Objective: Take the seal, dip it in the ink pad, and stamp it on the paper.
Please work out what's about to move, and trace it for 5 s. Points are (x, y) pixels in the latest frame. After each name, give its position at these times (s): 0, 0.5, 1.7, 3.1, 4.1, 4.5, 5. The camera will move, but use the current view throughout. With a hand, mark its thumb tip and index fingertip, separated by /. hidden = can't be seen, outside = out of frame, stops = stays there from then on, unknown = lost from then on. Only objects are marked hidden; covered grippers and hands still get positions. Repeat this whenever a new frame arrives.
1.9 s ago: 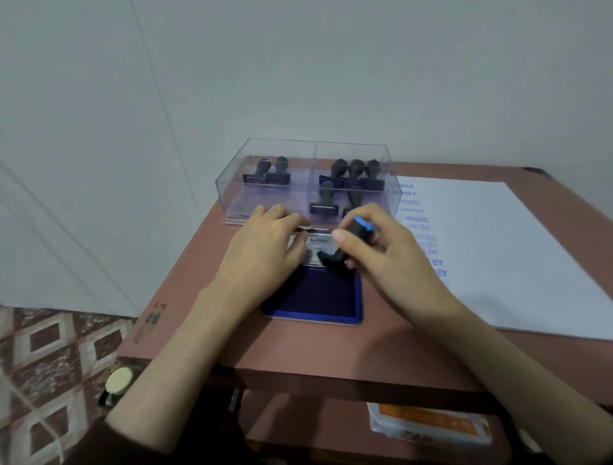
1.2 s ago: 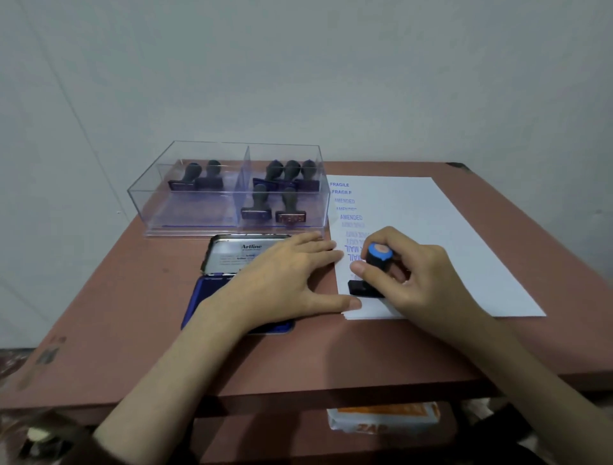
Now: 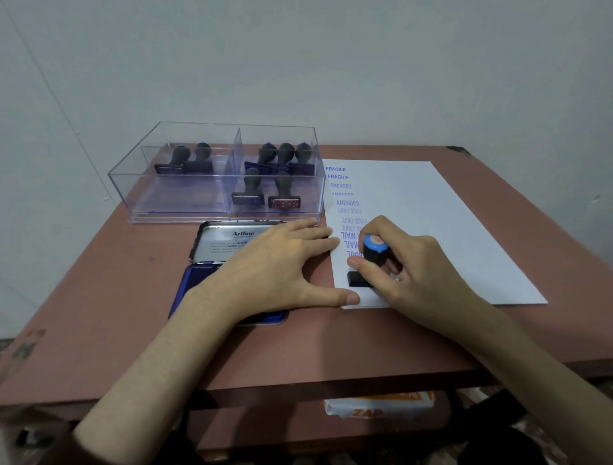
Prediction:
black rubber stamp with blue top: (370, 262) (371, 261) (227, 255) (222, 261) (406, 162) (375, 135) (362, 150)
left hand: (360, 304)/(351, 227) (358, 301)/(349, 227) (212, 228)/(212, 211) (195, 221)/(213, 207) (350, 208)/(344, 201) (339, 222)/(331, 219) (340, 225)/(330, 222)
right hand: (351, 257)/(366, 249) (349, 261)/(366, 252) (203, 256)/(217, 248) (203, 264)/(217, 253) (407, 144)/(412, 154) (365, 130)/(373, 126) (355, 143)/(360, 141)

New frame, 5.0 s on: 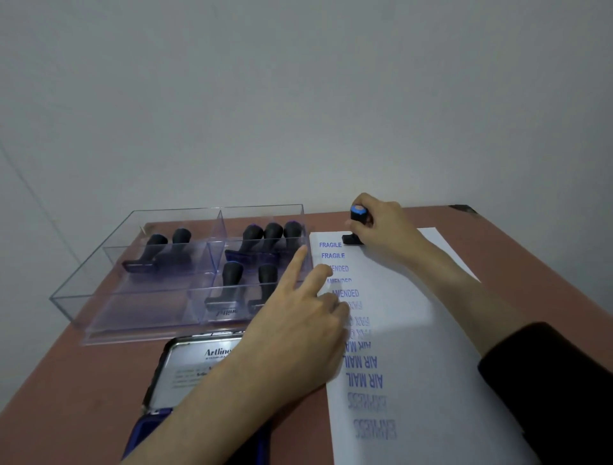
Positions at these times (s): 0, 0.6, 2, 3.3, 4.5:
black rubber stamp with blue top: (357, 225) (356, 230) (367, 211) (197, 230) (202, 250)
left hand: (337, 331)/(325, 322) (341, 328)/(325, 323) (344, 330)/(328, 326) (200, 296)/(203, 268) (201, 297)/(205, 270)
right hand: (349, 218)/(354, 216) (351, 227)/(357, 226) (351, 207)/(366, 208) (180, 232)/(200, 219) (239, 204)/(249, 204)

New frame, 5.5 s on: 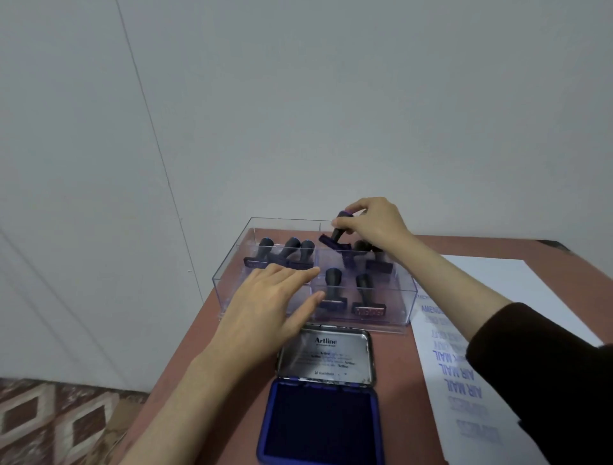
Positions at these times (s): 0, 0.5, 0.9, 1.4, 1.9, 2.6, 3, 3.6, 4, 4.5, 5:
black rubber stamp with purple top: (338, 231) (351, 216) (327, 321) (317, 406) (315, 392) (314, 399) (311, 405) (396, 329) (476, 239) (453, 258) (449, 261)
left hand: (325, 292)/(318, 273) (306, 289)/(299, 285) (290, 323)/(287, 316) (298, 328)/(290, 311) (292, 327)/(289, 311) (291, 328)/(287, 311) (289, 329)/(289, 308) (348, 312)/(346, 305) (501, 379)/(493, 327) (492, 394)/(476, 320) (493, 393)/(478, 320)
right hand: (330, 220)/(339, 215) (348, 202)/(348, 204) (311, 311)/(321, 294) (298, 407)/(298, 402) (294, 394)/(306, 384) (298, 406)/(309, 390) (297, 411)/(311, 405) (389, 312)/(391, 304) (467, 230)/(481, 225) (443, 253)/(448, 248) (438, 259)/(446, 255)

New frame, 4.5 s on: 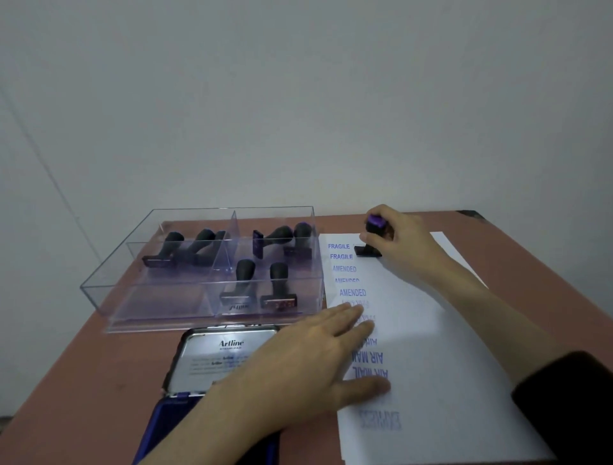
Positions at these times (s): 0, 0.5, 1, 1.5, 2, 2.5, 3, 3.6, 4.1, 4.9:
black rubber stamp with purple top: (373, 236) (369, 240) (367, 237) (368, 238) (368, 238) (366, 229) (214, 392) (190, 420) (189, 424) (197, 413)
left hand: (394, 377)/(385, 300) (394, 376)/(387, 300) (398, 380)/(385, 300) (393, 377)/(386, 300) (397, 369)/(387, 298) (214, 332)/(217, 326) (192, 337)/(203, 322) (185, 334)/(204, 315) (186, 333)/(205, 314) (190, 331)/(204, 313)
right hand: (363, 232)/(367, 226) (359, 238)/(366, 234) (360, 238)/(367, 232) (359, 241)/(368, 233) (361, 238)/(370, 232) (349, 216)/(364, 217) (179, 396)/(200, 382) (167, 431)/(182, 416) (172, 429)/(179, 421) (172, 418)/(186, 410)

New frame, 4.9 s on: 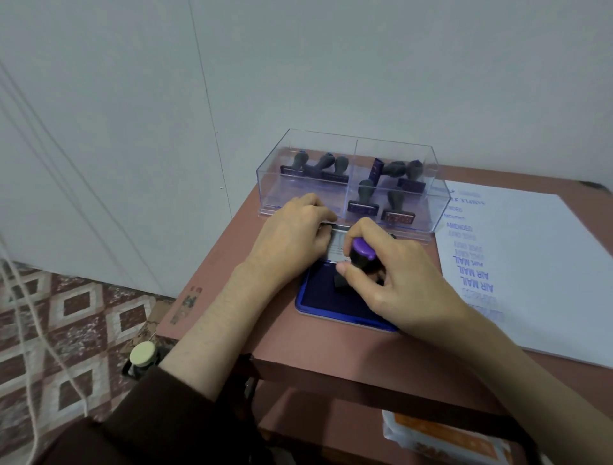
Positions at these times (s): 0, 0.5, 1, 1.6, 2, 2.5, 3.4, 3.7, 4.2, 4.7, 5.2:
black rubber stamp with purple top: (355, 262) (545, 175) (494, 184) (485, 191) (484, 192) (484, 192) (520, 171) (493, 201) (371, 258) (361, 264) (362, 263)
left hand: (329, 221)/(335, 212) (494, 252)/(484, 240) (503, 293)/(505, 240) (504, 293)/(505, 235) (503, 293)/(506, 238) (504, 295)/(504, 239) (502, 279)/(489, 248) (382, 221)/(370, 225) (334, 230)/(338, 219) (330, 228)/(339, 217) (326, 226)/(339, 213)
right hand: (335, 263)/(350, 256) (529, 162)/(549, 161) (479, 181)/(488, 173) (474, 189)/(482, 186) (474, 190)/(484, 184) (474, 191)/(485, 185) (507, 163)/(522, 161) (482, 190)/(486, 185) (346, 260)/(362, 250) (343, 266)/(354, 256) (344, 267)/(355, 257)

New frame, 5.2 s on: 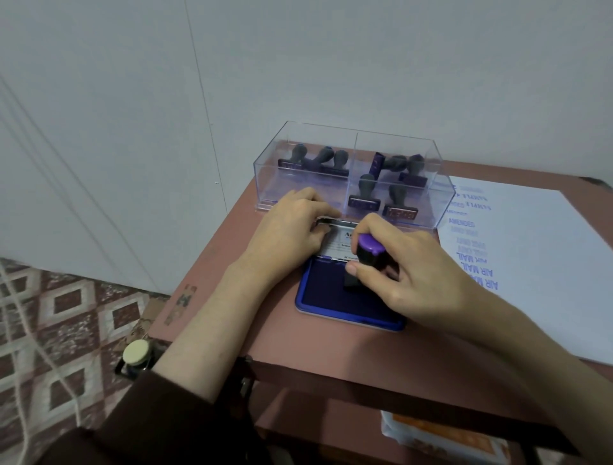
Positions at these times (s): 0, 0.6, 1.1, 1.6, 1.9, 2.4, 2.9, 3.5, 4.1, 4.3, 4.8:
black rubber stamp with purple top: (365, 260) (366, 262) (495, 191) (510, 182) (500, 189) (493, 193) (491, 195) (492, 194) (501, 191) (509, 166) (405, 115)
left hand: (326, 221)/(339, 208) (328, 222)/(340, 210) (434, 227)/(433, 214) (513, 300)/(513, 242) (514, 300)/(512, 240) (515, 298)/(513, 239) (517, 300)/(517, 243) (514, 301)/(513, 242) (522, 290)/(515, 239) (501, 248)/(485, 224) (392, 198)/(392, 182)
right hand: (346, 264)/(358, 254) (345, 264)/(360, 253) (474, 182)/(486, 170) (495, 173)/(508, 172) (482, 183)/(497, 180) (477, 190)/(489, 187) (479, 190)/(492, 189) (479, 192)/(498, 189) (484, 184)/(499, 183) (491, 158)/(505, 157) (395, 103)/(406, 101)

